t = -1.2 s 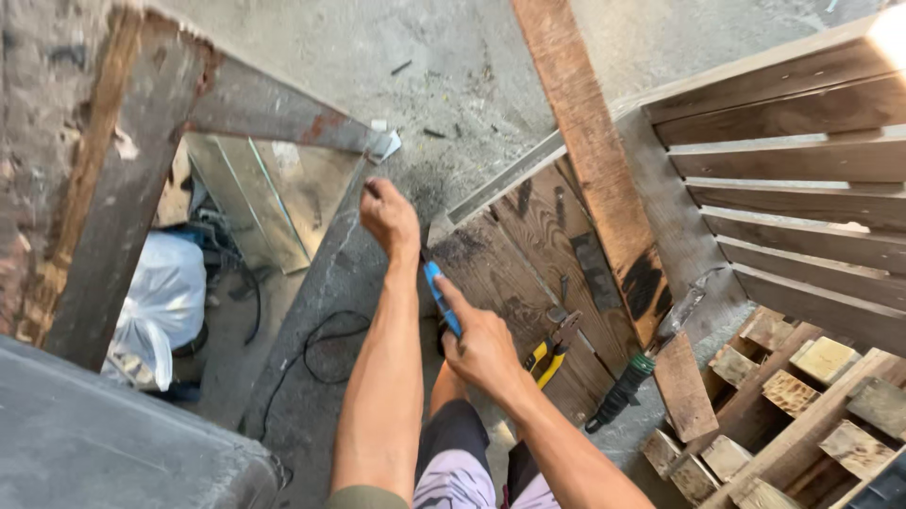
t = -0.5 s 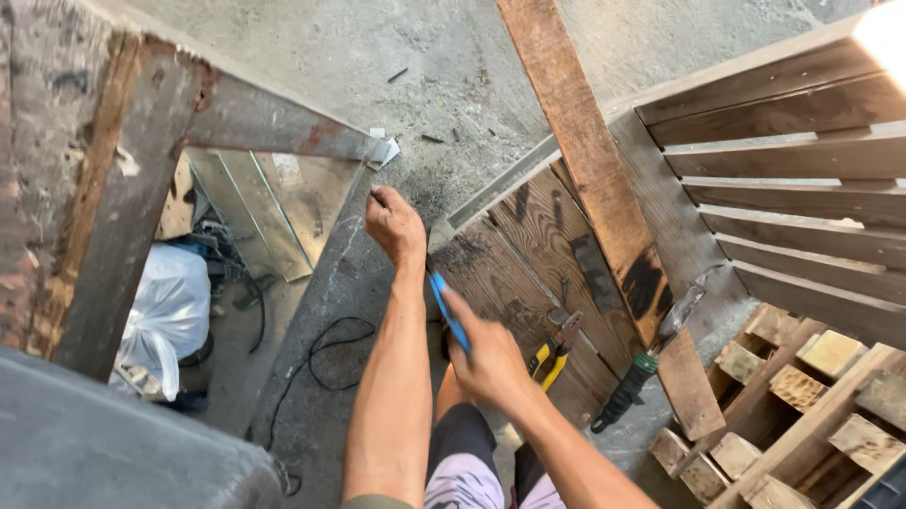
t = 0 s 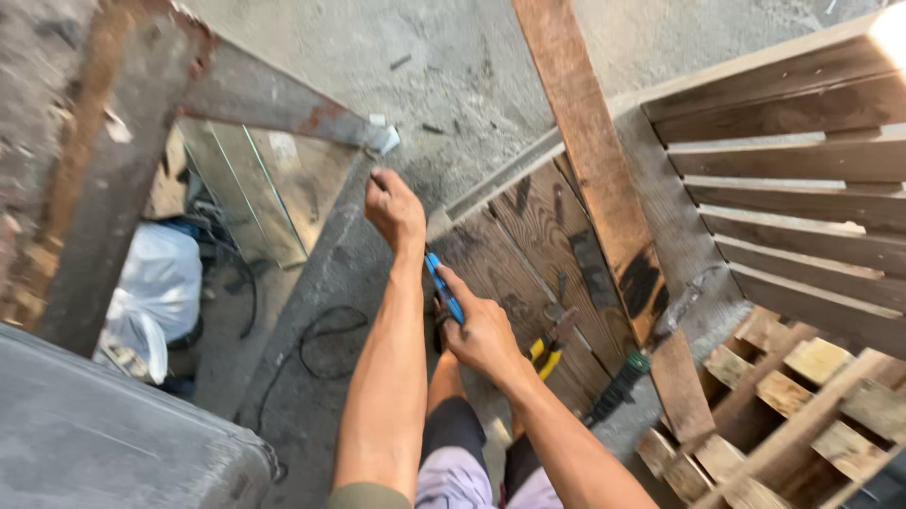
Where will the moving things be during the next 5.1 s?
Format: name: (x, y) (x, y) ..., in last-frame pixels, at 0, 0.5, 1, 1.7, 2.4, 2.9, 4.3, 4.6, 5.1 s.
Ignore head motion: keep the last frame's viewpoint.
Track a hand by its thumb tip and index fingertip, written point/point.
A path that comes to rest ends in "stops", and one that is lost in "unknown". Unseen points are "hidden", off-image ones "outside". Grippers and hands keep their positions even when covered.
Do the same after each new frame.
hand saw with blue and green handle: (439, 277) (442, 280) (446, 286) (448, 273) (457, 304) (443, 277) (573, 346) (599, 337) (584, 468)
dark gray rectangular plastic piece: (401, 212) (401, 218) (398, 213) (398, 213) (399, 221) (402, 219) (421, 247) (452, 340) outside
thin dark plastic strip: hidden hidden hidden hidden hidden hidden (435, 242) (480, 345) outside
left hand: (379, 172)/(392, 185) (376, 169)/(387, 180) (370, 172)/(387, 186) (369, 171)/(388, 189) (371, 175)/(388, 189) (376, 176)/(389, 189) (367, 203)/(380, 216) (403, 285)/(418, 301) outside
right hand: (452, 332)/(446, 274) (461, 327)/(454, 269) (464, 346)/(456, 287) (477, 339)/(462, 279) (471, 339)/(458, 281) (474, 341)/(461, 286) (563, 396)/(587, 348) (587, 374)/(611, 339) outside

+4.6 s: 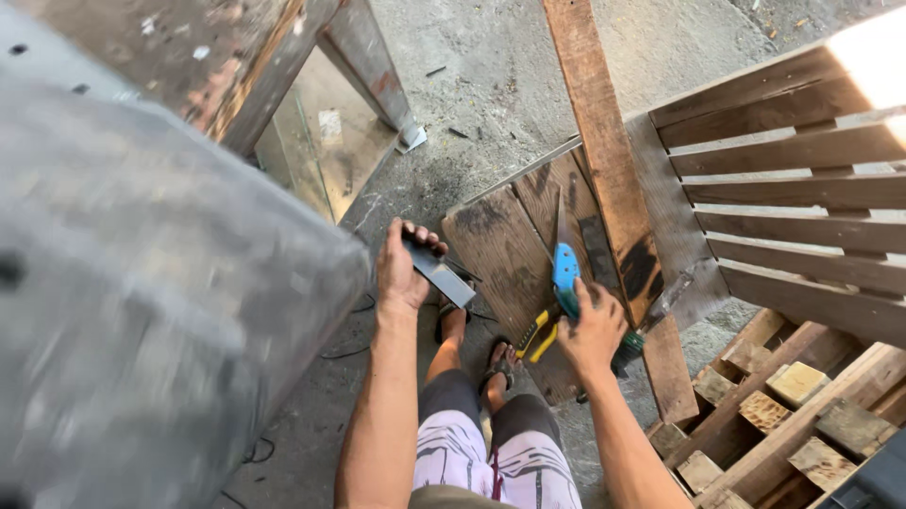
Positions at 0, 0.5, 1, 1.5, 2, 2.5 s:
hand saw with blue and green handle: (566, 269) (545, 355) (545, 355) (545, 355) (545, 355) hidden
dark gray rectangular plastic piece: (437, 271) (462, 474) (427, 489) outside outside outside
thin dark plastic strip: (462, 270) (488, 438) (450, 453) (533, 317) (511, 360) hidden
left hand: (397, 218)/(409, 232) (389, 432)/(434, 421) (419, 474)/(426, 472) outside outside outside
right hand: (558, 315)/(578, 277) (499, 438)/(495, 429) (463, 447)/(461, 444) (526, 339)/(532, 330) (487, 480)/(481, 442) outside

